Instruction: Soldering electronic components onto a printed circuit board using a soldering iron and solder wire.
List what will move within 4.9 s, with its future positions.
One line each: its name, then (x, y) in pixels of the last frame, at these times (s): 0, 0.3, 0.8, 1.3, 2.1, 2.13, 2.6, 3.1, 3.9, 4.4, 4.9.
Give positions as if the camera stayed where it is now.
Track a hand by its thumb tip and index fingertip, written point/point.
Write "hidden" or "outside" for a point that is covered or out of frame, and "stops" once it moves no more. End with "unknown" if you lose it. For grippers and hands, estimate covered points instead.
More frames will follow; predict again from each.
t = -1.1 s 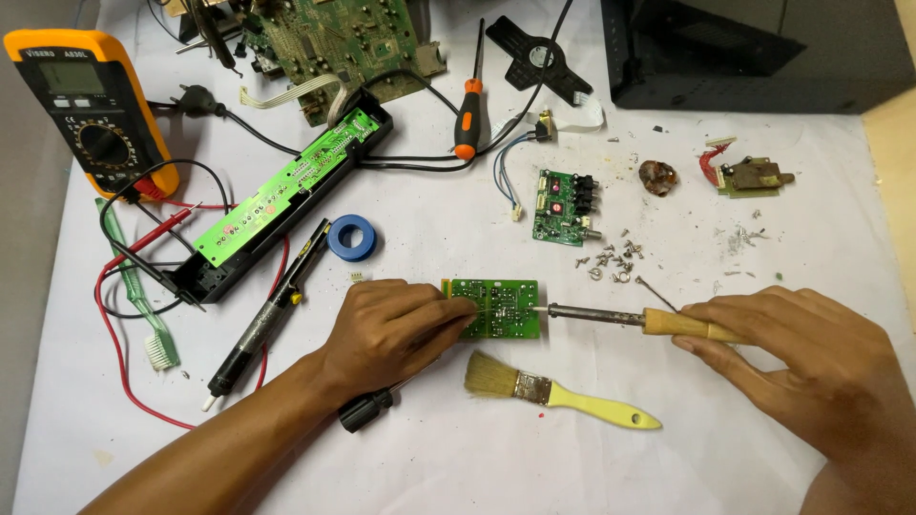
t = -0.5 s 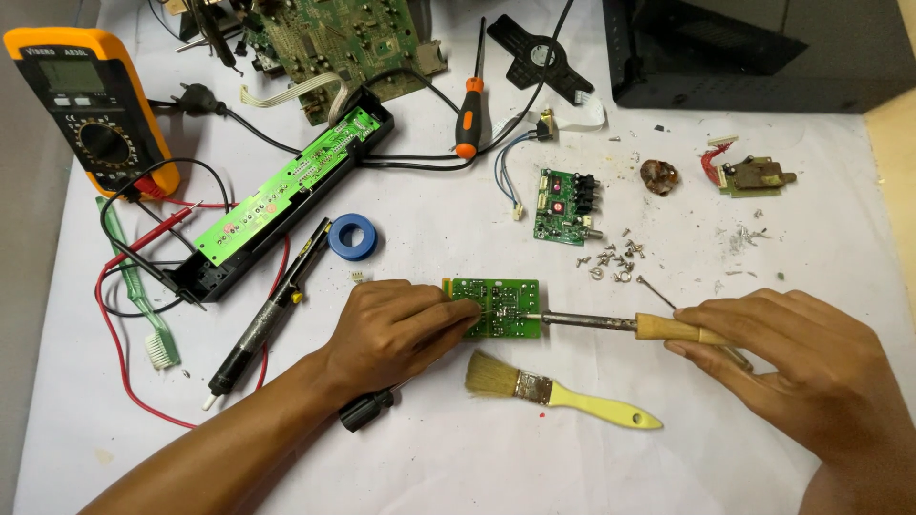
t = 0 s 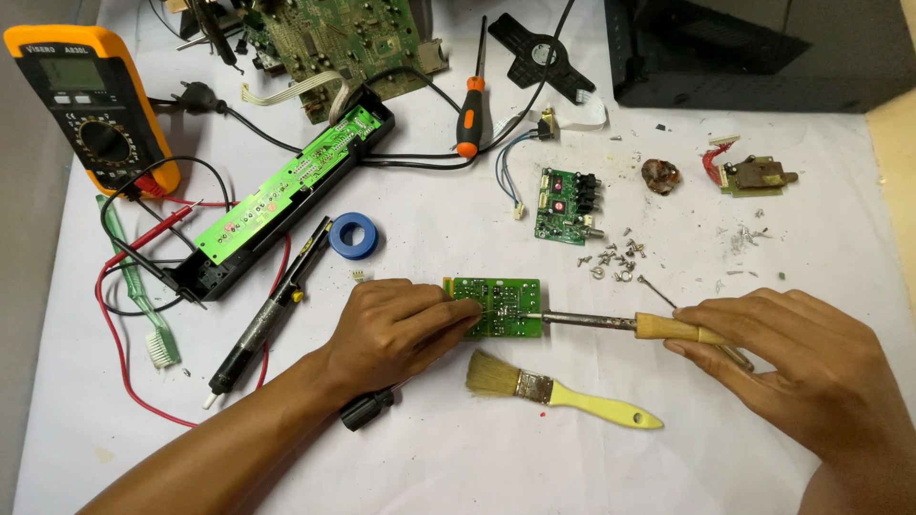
wooden-handled soldering iron: (638, 325) (639, 325) (642, 324) (639, 325) (640, 325) (640, 326) (644, 327) (649, 325) (653, 315) (653, 307) (661, 297)
short piece of solder wire: (495, 312) (496, 312) (495, 311) (495, 312) (500, 311) (500, 311) (501, 313) (500, 310) (488, 294) (479, 291) (477, 290)
left hand: (471, 320)/(474, 309) (472, 318)/(474, 307) (471, 318)/(473, 308) (471, 319)/(473, 308) (478, 318)/(484, 308) (479, 318)/(484, 308) (477, 319)/(484, 307) (477, 318)/(484, 308) (472, 302)/(468, 294) (463, 300)/(457, 293) (462, 298)/(455, 291)
right hand: (676, 346)/(689, 322) (676, 347)/(686, 320) (680, 343)/(690, 320) (676, 345)/(688, 321) (678, 344)/(689, 322) (678, 344)/(690, 322) (681, 348)/(691, 321) (685, 344)/(696, 320) (686, 333)/(706, 312) (689, 324)/(706, 303) (701, 313)/(721, 296)

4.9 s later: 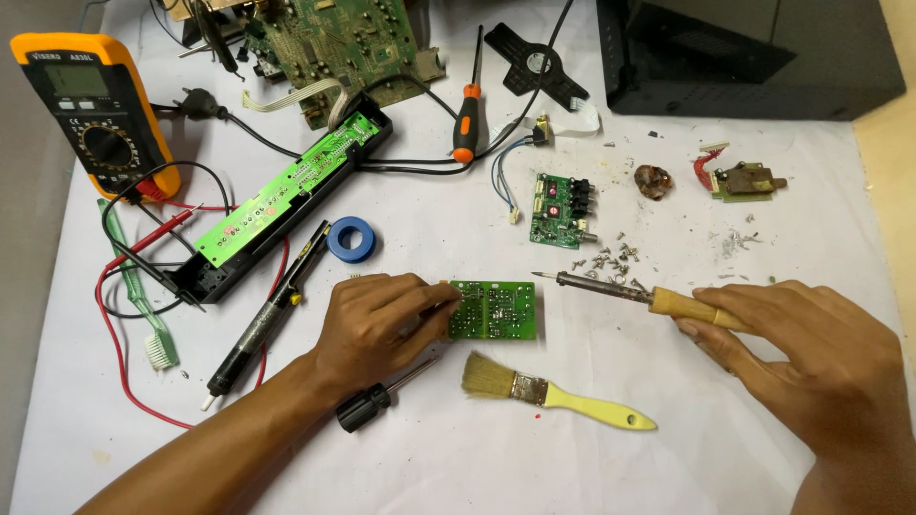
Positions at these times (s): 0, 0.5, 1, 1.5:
short piece of solder wire: (474, 292) (451, 264) (425, 242) hidden
left hand: (458, 300)/(452, 293) (428, 274)/(430, 267) (401, 255)/(413, 240) (430, 302)/(425, 248)

